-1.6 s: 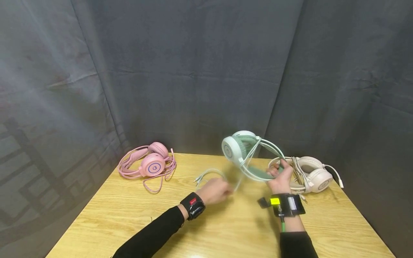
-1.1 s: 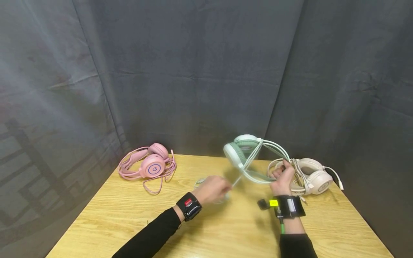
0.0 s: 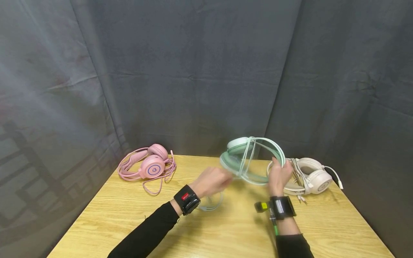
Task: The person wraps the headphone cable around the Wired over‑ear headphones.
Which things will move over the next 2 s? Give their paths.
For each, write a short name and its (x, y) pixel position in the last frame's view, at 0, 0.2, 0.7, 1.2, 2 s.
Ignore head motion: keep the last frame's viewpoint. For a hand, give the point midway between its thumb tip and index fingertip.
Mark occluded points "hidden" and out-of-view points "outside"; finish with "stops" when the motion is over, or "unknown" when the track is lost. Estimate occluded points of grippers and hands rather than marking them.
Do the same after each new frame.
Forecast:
mint green wired headphones: (250, 159) (249, 160) (249, 161) (243, 166) (240, 172)
left hand: (232, 183) (229, 179) (219, 163) (229, 159) (227, 149)
right hand: (278, 159) (277, 160) (276, 160) (268, 161) (264, 163)

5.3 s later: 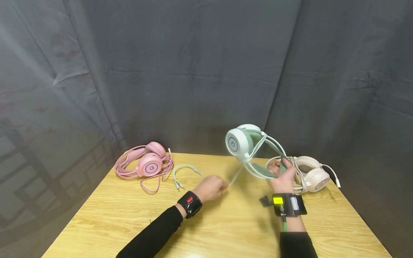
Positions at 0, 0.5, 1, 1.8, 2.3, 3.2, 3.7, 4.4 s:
mint green wired headphones: hidden (253, 153) (253, 155) (256, 158) (249, 163) (235, 178) (233, 176) (235, 181)

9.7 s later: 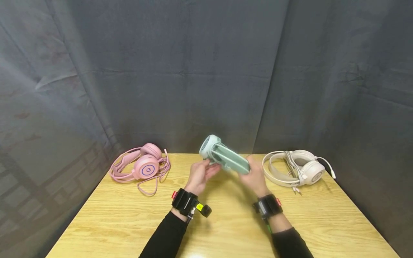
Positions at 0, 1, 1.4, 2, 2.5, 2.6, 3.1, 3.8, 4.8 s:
mint green wired headphones: (223, 155) (228, 167) (228, 168) (228, 170) (230, 170) (230, 170) (234, 168) stops
left hand: (214, 161) (220, 166) (224, 168) (227, 172) (234, 178) (236, 180) (238, 182) (233, 185) (203, 177)
right hand: (244, 169) (246, 184) (248, 188) (251, 180) (256, 178) (257, 176) (261, 170) (262, 168) (252, 165)

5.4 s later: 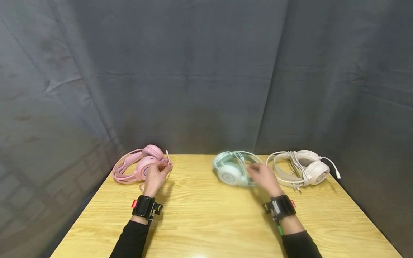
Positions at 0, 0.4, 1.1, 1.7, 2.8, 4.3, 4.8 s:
pink wired headphones: (141, 165) (141, 165) (138, 167) (145, 153) (194, 158) (197, 161) (195, 154)
left hand: (170, 167) (144, 166) (145, 171) (155, 162) (207, 175) (172, 168) (169, 171)
right hand: (252, 168) (249, 168) (248, 167) (242, 166) (217, 156) (223, 154) (221, 155)

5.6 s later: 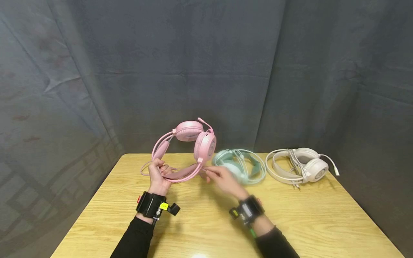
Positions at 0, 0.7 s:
left hand: (161, 167) (157, 156)

